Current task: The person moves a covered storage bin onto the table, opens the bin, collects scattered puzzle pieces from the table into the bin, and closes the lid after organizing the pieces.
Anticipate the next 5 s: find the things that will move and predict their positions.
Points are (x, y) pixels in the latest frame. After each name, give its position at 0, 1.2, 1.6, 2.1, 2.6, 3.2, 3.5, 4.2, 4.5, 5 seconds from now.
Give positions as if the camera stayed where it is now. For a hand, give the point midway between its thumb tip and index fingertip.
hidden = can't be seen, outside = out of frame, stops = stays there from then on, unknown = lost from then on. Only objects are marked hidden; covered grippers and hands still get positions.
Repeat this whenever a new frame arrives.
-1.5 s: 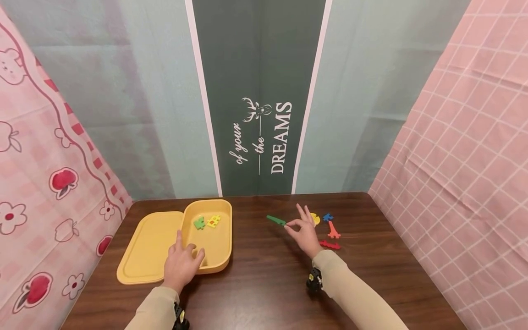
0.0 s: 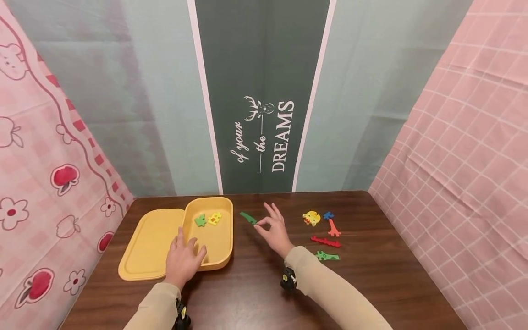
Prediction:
long dark green puzzle piece: (249, 218) (226, 222) (223, 218) (222, 221) stops
right hand: (260, 230) (233, 232) (229, 224) (230, 222) (230, 224) (233, 222) (239, 222) (258, 223) (270, 224) (291, 228)

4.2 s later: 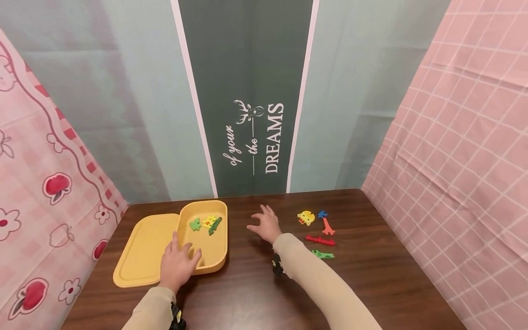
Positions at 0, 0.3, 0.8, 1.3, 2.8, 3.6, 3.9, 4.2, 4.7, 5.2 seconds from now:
right hand: (254, 224) (265, 224) (287, 227) (304, 226) (331, 231) (330, 234) (330, 236) (330, 237) (329, 239) (321, 231)

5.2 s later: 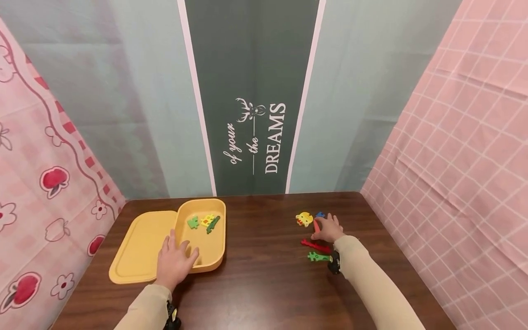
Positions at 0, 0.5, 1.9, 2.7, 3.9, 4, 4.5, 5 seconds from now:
orange puzzle piece: (317, 227) (315, 230) (309, 227) (297, 227) (274, 222) (271, 221) (258, 217) (252, 214)
right hand: (320, 231) (319, 234) (312, 230) (300, 230) (275, 225) (272, 224) (259, 219) (253, 217)

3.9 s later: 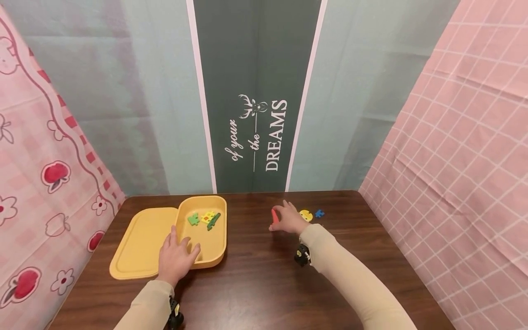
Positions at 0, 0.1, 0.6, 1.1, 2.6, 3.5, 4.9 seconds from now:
orange puzzle piece: (275, 217) (272, 217) (259, 212) (254, 209) (214, 214) hidden (212, 235)
right hand: (276, 220) (273, 220) (261, 215) (254, 212) (216, 226) (213, 230) (229, 219)

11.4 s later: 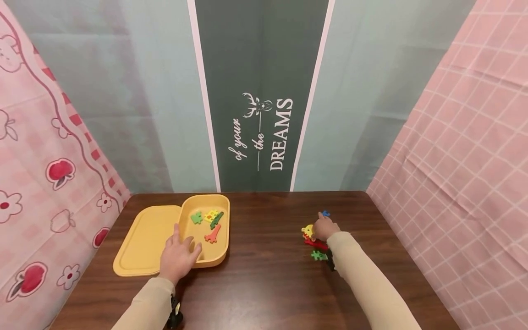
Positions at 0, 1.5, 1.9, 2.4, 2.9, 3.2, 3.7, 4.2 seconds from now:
yellow animal head puzzle piece: (309, 232) (308, 231) (308, 232) (309, 232) (310, 227) (311, 221) (308, 219) (309, 213)
right hand: (319, 237) (317, 235) (318, 236) (318, 236) (321, 230) (321, 225) (319, 223) (318, 218)

